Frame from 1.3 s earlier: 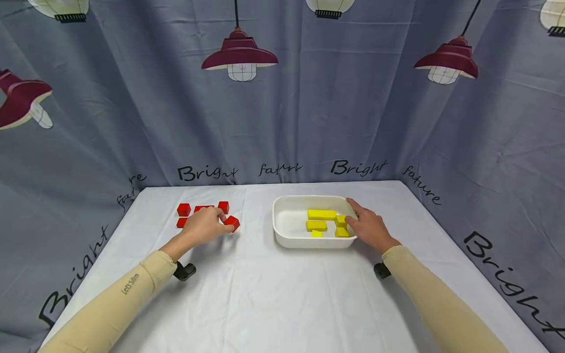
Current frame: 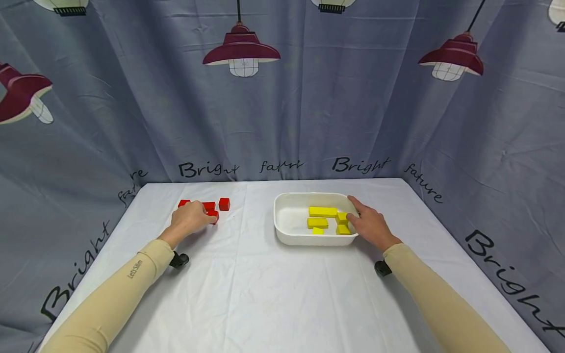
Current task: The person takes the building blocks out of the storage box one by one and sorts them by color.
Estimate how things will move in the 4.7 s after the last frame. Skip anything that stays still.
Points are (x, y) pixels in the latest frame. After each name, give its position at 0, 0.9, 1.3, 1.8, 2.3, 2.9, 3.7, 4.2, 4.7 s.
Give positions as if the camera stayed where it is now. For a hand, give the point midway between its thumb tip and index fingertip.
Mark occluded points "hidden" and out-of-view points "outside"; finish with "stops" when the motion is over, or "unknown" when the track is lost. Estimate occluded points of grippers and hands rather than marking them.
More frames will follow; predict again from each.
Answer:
left hand: (213, 222) (214, 220) (213, 220) (221, 210) (247, 203) (275, 198) (308, 192) (318, 196) (326, 203)

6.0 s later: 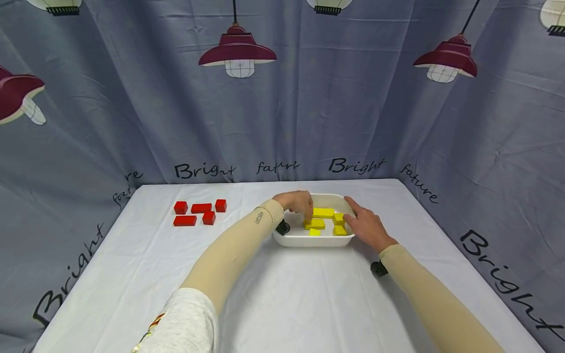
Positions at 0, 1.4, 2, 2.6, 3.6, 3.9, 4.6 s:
flat yellow rectangular block: (314, 224) (315, 224) (315, 223) (314, 213) (289, 210) (271, 210) (230, 224)
left hand: (318, 220) (315, 223) (317, 219) (314, 215) (287, 213) (270, 214) (228, 227)

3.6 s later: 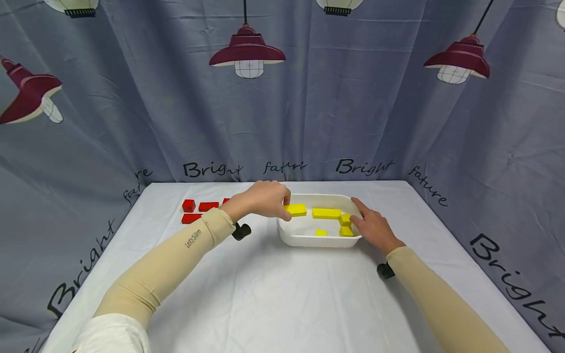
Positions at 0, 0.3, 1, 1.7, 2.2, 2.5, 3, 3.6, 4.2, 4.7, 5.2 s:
flat yellow rectangular block: (296, 210) (279, 210) (238, 222) (211, 236) (193, 236) (186, 235) (183, 231) (180, 239) stops
left hand: (294, 213) (277, 213) (236, 226) (209, 237) (193, 238) (187, 236) (184, 233) (180, 239) (190, 229) (228, 212) (267, 204)

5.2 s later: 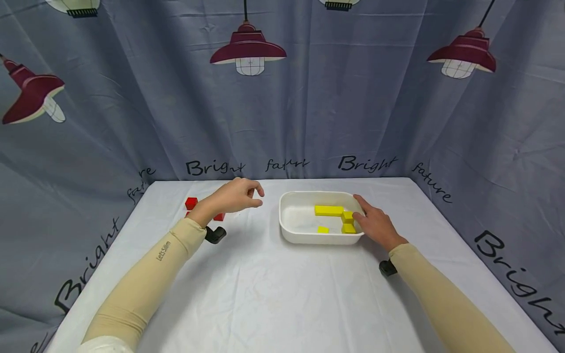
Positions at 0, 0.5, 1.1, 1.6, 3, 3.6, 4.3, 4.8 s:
yellow cube block: (322, 230) (322, 230) (322, 230) (322, 230) (322, 230) (320, 229) (320, 225) (319, 219)
left hand: (269, 201) (301, 201) (320, 203) (327, 212) (330, 221) (330, 223) (328, 220) (325, 215)

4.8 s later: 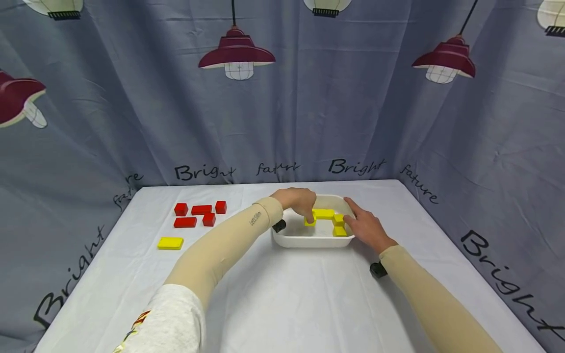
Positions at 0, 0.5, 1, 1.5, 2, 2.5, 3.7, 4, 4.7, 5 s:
yellow cube block: (310, 222) (308, 218) (303, 214) (283, 214) (259, 220) (238, 227) (200, 239) (197, 240) stops
left hand: (316, 218) (314, 217) (306, 214) (288, 215) (263, 221) (243, 228) (208, 240) (205, 240) stops

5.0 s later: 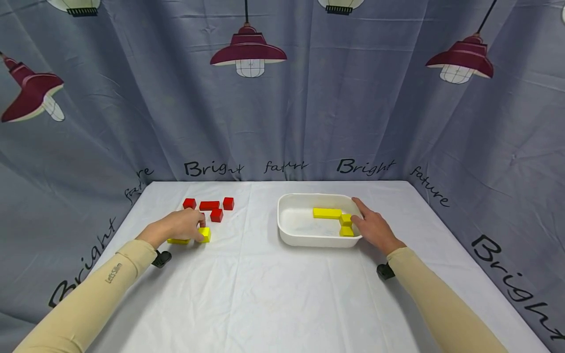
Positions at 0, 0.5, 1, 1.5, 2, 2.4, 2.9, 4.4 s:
left hand: (210, 236) (213, 232) (230, 224) (253, 221) (280, 213) (300, 208) (316, 209) (350, 225)

